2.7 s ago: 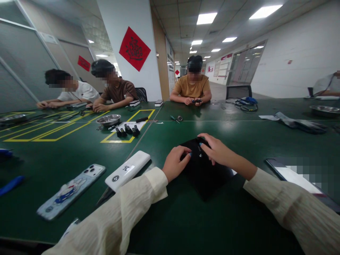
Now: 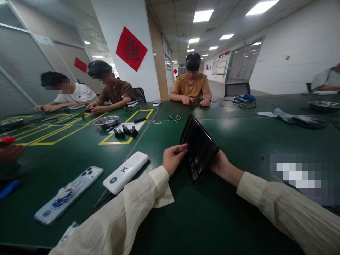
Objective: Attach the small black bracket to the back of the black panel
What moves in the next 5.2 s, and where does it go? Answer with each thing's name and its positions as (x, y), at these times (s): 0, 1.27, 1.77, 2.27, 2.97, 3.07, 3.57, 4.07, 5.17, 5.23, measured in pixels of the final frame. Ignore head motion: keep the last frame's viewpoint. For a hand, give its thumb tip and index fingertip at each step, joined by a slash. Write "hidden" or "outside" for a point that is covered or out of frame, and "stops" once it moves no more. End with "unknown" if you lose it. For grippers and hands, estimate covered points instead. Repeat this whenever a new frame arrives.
black glossy panel: (199, 149) (178, 148) (181, 149) (184, 150) stops
right hand: (207, 146)/(204, 149) (203, 141)/(201, 137) (202, 142)/(202, 131) (204, 146)/(202, 137) stops

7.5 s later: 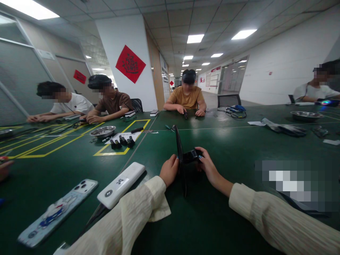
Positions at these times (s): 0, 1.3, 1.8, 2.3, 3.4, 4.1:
black glossy panel: (181, 160) (183, 160) (182, 168) (185, 173) (184, 179) (193, 169)
small black bracket: (192, 156) (195, 154) (197, 155) (194, 156) (185, 160) (192, 152)
left hand: (178, 159)/(180, 163) (184, 165)/(187, 169) unknown
right hand: (200, 157)/(196, 150) (195, 159)/(197, 145) (192, 162)/(195, 147) (191, 164)/(199, 144) (170, 213)/(163, 188) (173, 191)/(168, 175)

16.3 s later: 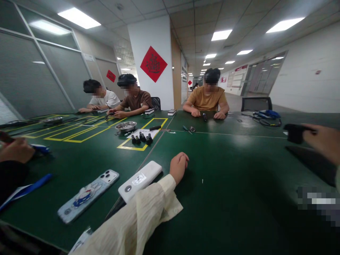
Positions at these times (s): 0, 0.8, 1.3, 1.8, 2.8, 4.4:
black glossy panel: (318, 164) (318, 164) (321, 156) (293, 159) (231, 167) (210, 191)
small black bracket: (297, 134) (194, 159) (192, 162) (185, 159) (172, 167) (174, 163)
left hand: (183, 158)/(187, 161) (189, 162)/(192, 158) (189, 167)/(193, 156) (185, 163)/(184, 158) (192, 163)/(196, 160) (196, 172)/(200, 175)
right hand: (296, 134)/(291, 128) (198, 152)/(194, 150) (297, 152)/(308, 148) unknown

